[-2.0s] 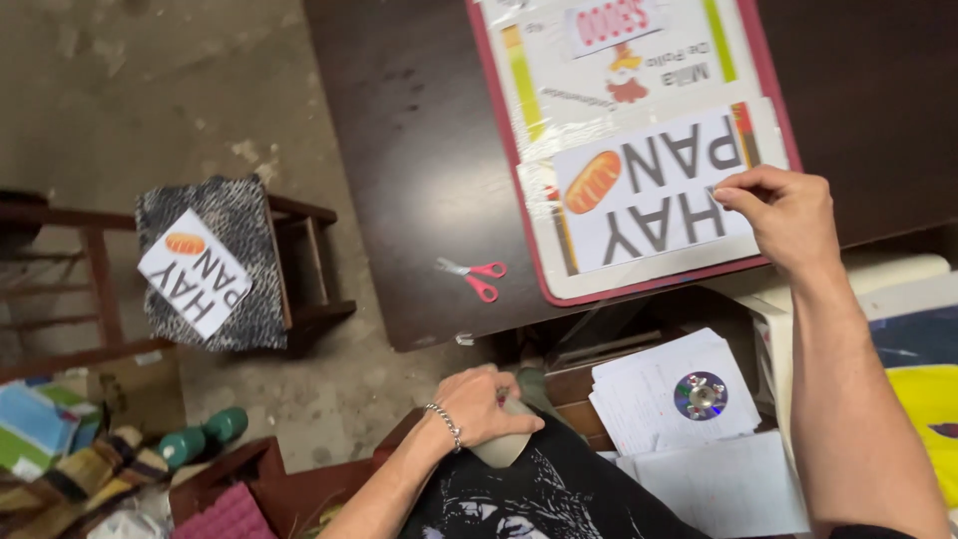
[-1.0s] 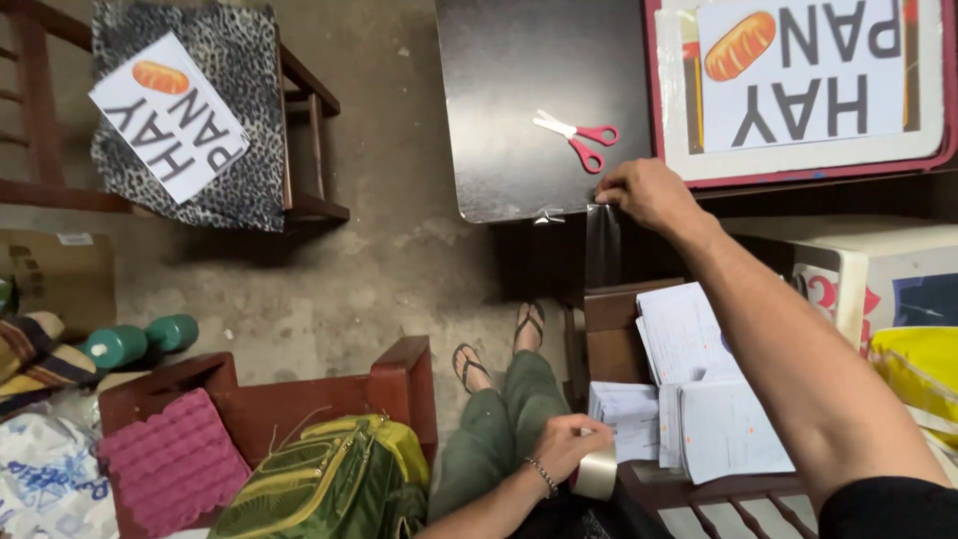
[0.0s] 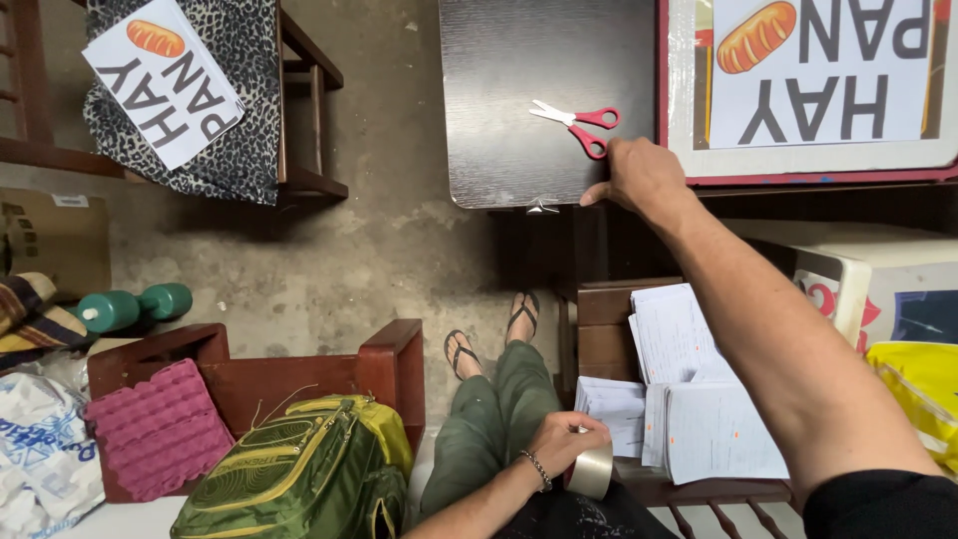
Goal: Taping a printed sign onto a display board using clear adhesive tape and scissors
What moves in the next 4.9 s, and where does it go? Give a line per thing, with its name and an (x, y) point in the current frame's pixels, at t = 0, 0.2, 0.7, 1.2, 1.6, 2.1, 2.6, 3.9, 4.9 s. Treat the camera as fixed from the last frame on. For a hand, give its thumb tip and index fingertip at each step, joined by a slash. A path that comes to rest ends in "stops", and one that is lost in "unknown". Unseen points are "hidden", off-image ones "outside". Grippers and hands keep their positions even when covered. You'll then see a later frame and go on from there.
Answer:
red-handled scissors: (576, 121) (576, 121) (578, 123) (648, 117) (706, 410) (656, 424) (641, 423) (562, 368) (391, 220)
roll of clear tape: (590, 470) (585, 467) (590, 467) (611, 473) (617, 468) (610, 469) (610, 470) (488, 347) (391, 210)
left hand: (608, 437)/(609, 435) (603, 433)/(601, 431) (602, 430)/(601, 429) (626, 443)/(622, 431) (635, 433)/(627, 422) (630, 434)/(620, 424) (630, 436)/(619, 424) (486, 312)/(489, 305) (428, 174)/(430, 180)
right hand: (578, 205)/(621, 163) (598, 192)/(636, 159) (622, 138)/(598, 116) (651, 138)/(639, 102) (721, 433)/(690, 413) (685, 450)/(655, 432) (672, 447)/(639, 430) (526, 391)/(536, 351) (365, 213)/(382, 208)

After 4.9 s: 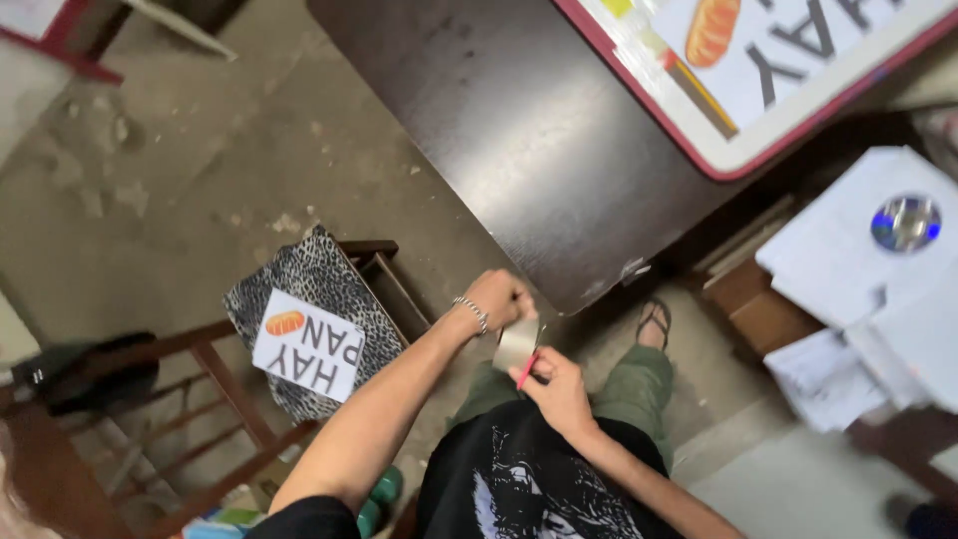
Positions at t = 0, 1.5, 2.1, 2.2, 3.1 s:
red-handled scissors: (530, 364) (536, 338) (544, 259) (527, 222) hidden
roll of clear tape: (516, 346) (512, 304) (501, 307) (499, 308) hidden
left hand: (529, 307)/(533, 311) (514, 284)/(489, 288) (547, 273)/(539, 263) (522, 238)/(511, 230) (862, 379)/(857, 364)
right hand: (510, 373)/(517, 360) (513, 348)/(522, 332) (640, 402)/(652, 354) (726, 418)/(731, 377) outside

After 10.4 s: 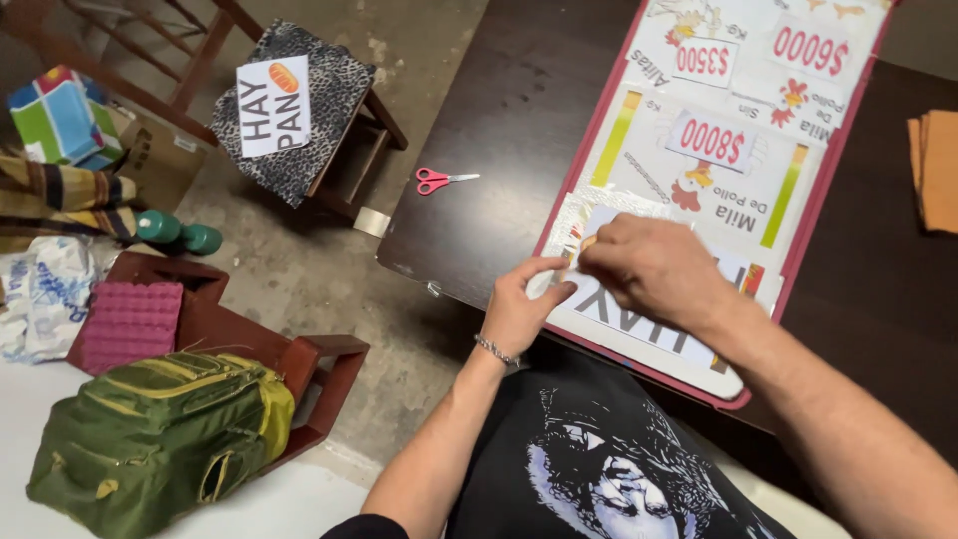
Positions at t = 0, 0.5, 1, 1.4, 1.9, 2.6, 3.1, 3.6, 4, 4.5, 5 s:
strip of clear tape: (570, 269) (695, 256) (724, 295) (743, 327) outside (718, 341) (644, 347) (630, 348) (620, 348) stops
left hand: (574, 287)/(568, 262) (615, 290)/(620, 278) (566, 312)/(571, 306) (590, 318)/(588, 269) (814, 352)/(831, 336) (577, 320)/(574, 322) (534, 309)/(536, 307) (527, 303)/(530, 301) (532, 300)/(532, 300) (536, 305)/(535, 279) (535, 307)/(530, 284)
right hand: (597, 268)/(599, 268) (782, 216)/(806, 212) (892, 287)/(905, 287) (909, 342)/(922, 338) outside (874, 361)/(886, 356) (757, 385)/(774, 372) (737, 392)/(746, 384) (717, 387)/(724, 382) (716, 384)/(747, 369) (709, 382)/(740, 369)

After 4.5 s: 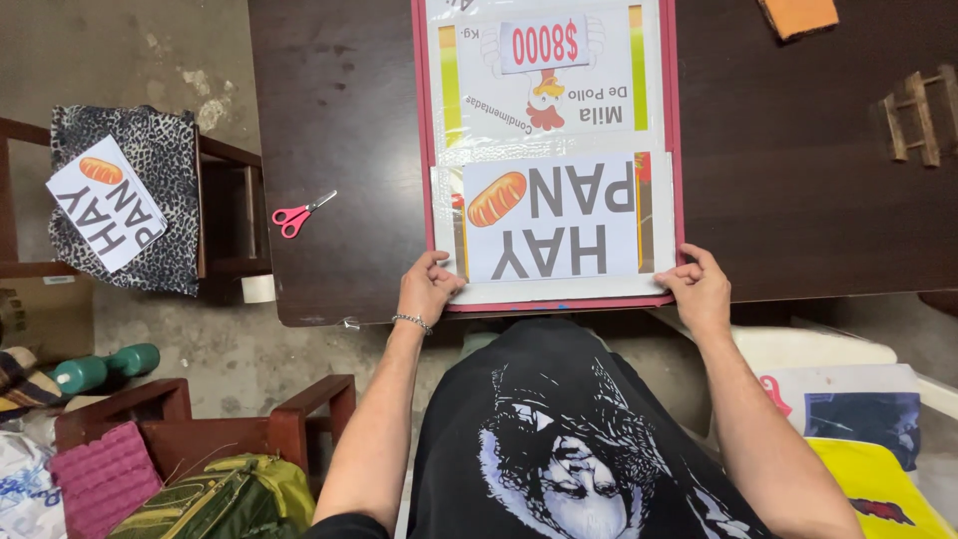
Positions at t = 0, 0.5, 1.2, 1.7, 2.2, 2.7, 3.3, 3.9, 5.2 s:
left hand: (461, 285)/(449, 259) (462, 286)/(447, 266) (461, 282)/(445, 265) (462, 282)/(445, 266) (463, 284)/(442, 267) (463, 281)/(443, 260) (463, 282)/(445, 256) (473, 287)/(440, 255) (568, 357)/(556, 292)

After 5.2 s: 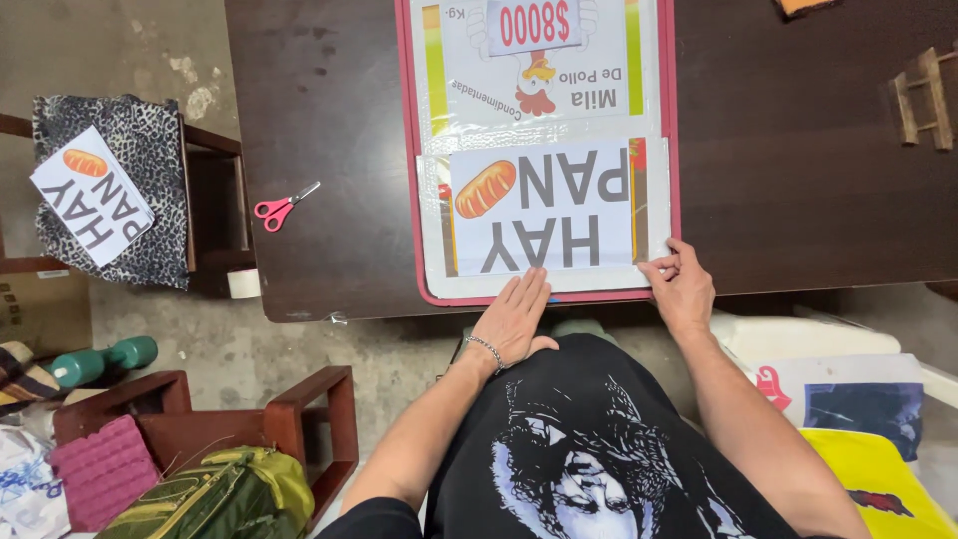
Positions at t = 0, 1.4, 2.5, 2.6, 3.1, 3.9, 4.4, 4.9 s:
left hand: (560, 352)/(548, 285) (504, 311)/(452, 257) (575, 347)/(566, 275) (581, 346)/(573, 273) (608, 343)/(599, 266) (647, 343)/(631, 263) (613, 347)/(601, 275) (592, 340)/(595, 279)
right hand: (641, 266)/(666, 243) (641, 267)/(668, 242) (640, 267)/(668, 240) (640, 268)/(668, 240) (639, 268)/(667, 240) (644, 268)/(664, 240) (639, 263)/(647, 256) (646, 260)/(648, 262)

